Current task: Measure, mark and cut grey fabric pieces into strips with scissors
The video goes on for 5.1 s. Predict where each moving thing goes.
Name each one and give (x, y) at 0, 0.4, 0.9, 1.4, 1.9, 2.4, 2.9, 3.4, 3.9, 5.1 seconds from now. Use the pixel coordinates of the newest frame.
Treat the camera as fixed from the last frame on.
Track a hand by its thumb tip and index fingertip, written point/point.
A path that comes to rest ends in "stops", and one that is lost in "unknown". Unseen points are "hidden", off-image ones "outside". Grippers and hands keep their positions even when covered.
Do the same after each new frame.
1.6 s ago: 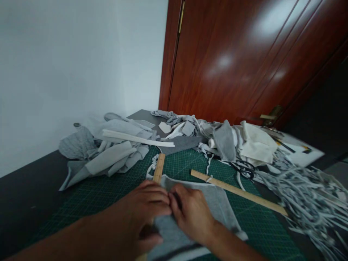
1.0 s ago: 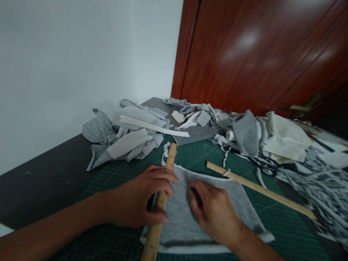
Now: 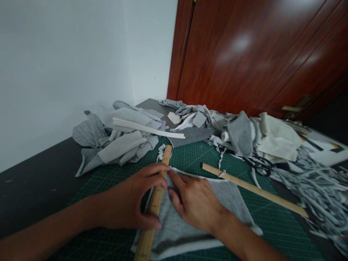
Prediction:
wooden ruler: (156, 203) (152, 202) (152, 202) (152, 202) (152, 202) (152, 202) (152, 202) (152, 202) (138, 225) (125, 201)
grey rectangular fabric piece: (195, 214) (194, 216) (196, 217) (196, 217) (195, 216) (197, 218) (197, 218) (193, 216) (193, 222) (196, 221)
long curly white fabric strip: (161, 152) (161, 149) hidden hidden hidden (230, 166) stops
left hand: (156, 230)/(167, 195) (159, 171)/(172, 167) (160, 174)/(172, 178) (162, 177)/(160, 172) (201, 159)/(217, 137) (205, 130)/(208, 125) (173, 204)/(179, 198) (165, 223)/(170, 170) (162, 243)/(172, 170) (137, 186)/(152, 165)
right hand: (172, 190)/(169, 171) (174, 197)/(171, 190) (175, 197)/(175, 203) (175, 201)/(175, 208) (174, 200)/(174, 207) (173, 199)/(173, 202) (178, 193)/(176, 189) (166, 206)/(168, 185) outside/(164, 177) outside/(165, 173)

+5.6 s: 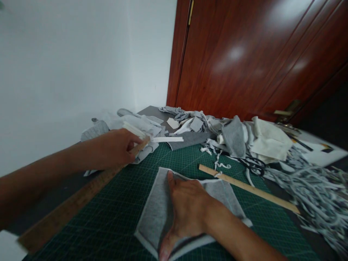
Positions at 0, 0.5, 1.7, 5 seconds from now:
wooden ruler: (106, 176) (122, 182) (155, 201) (157, 196)
small curled grey fabric scrap: (166, 144) (173, 141) (188, 152) (188, 152)
left hand: (132, 150)/(144, 147) (142, 161)/(149, 162) (164, 215)/(175, 178) unknown

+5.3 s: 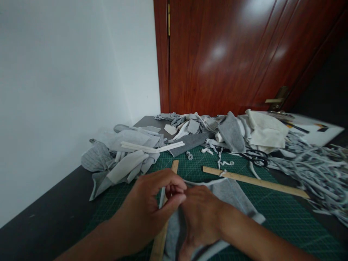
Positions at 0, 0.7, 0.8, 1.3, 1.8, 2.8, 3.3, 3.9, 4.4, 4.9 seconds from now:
wooden ruler: (166, 209) (164, 208) (164, 208) (165, 201) (166, 208) (169, 214) (169, 211) (168, 211) (167, 213) (168, 214)
left hand: (177, 197)/(180, 197) (164, 236)/(173, 221) (166, 237)/(173, 221) (156, 233)/(172, 209) (174, 215)/(179, 186) (166, 219)/(176, 192) (165, 217)/(175, 190) (165, 219)/(174, 193) (167, 219)/(174, 193) (170, 220)/(174, 193)
right hand: outside/(170, 205) outside/(167, 200) (162, 256)/(167, 198) outside/(165, 197) outside/(157, 205) outside/(166, 194) outside/(169, 187) outside/(168, 185) outside/(170, 188) outside/(168, 185)

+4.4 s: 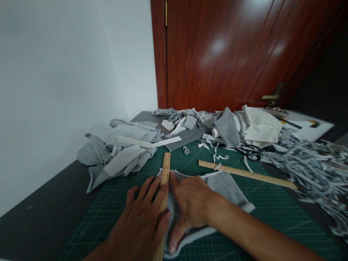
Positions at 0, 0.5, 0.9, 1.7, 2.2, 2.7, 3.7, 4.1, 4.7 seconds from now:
left hand: (162, 210)/(169, 186) (165, 210)/(169, 186) (165, 211)/(169, 186) (165, 224)/(170, 188) (158, 256)/(172, 188) (159, 252)/(173, 193) (157, 259)/(171, 187) (157, 252)/(171, 188) (161, 257)/(171, 186)
right hand: (174, 256)/(166, 181) (174, 255)/(164, 178) (175, 257)/(164, 179) (174, 256)/(164, 181) (173, 238)/(168, 184) (176, 196)/(160, 191) (164, 244)/(165, 257) (166, 249)/(162, 257) (162, 257)/(166, 259)

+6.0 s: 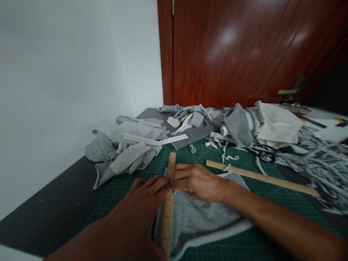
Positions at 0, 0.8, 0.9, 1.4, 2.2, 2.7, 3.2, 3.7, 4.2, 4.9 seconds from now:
wooden ruler: (168, 204) (168, 203) (168, 202) (169, 200) (168, 199) (168, 195) (169, 196) (168, 195) stops
left hand: (166, 256)/(176, 191) (165, 248)/(175, 187) (165, 246)/(176, 187) (165, 245)/(174, 186) outside/(175, 187) (158, 245)/(171, 185) (158, 250)/(173, 187) (159, 248)/(174, 187) (165, 242)/(178, 188) (166, 244)/(177, 189)
right hand: (178, 187)/(173, 197) (176, 187)/(176, 189) (173, 187)/(175, 188) (179, 171)/(178, 177) (173, 182)/(174, 187) (175, 182)/(175, 187) (176, 174)/(176, 179) (178, 165)/(176, 168) (176, 169)/(176, 173) (178, 167)/(177, 172)

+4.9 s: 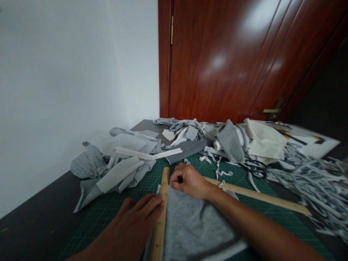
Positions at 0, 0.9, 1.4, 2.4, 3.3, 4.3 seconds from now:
wooden ruler: (161, 215) (162, 214) (161, 216) (162, 213) (161, 223) (160, 226)
left hand: outside/(170, 211) outside/(170, 209) outside/(171, 214) outside/(171, 213) outside/(172, 219) outside/(169, 217)
right hand: (172, 184)/(172, 190) (171, 187)/(170, 192) (171, 184)/(171, 188) (172, 184)/(172, 189) (171, 193)/(173, 197) (171, 212)/(166, 219)

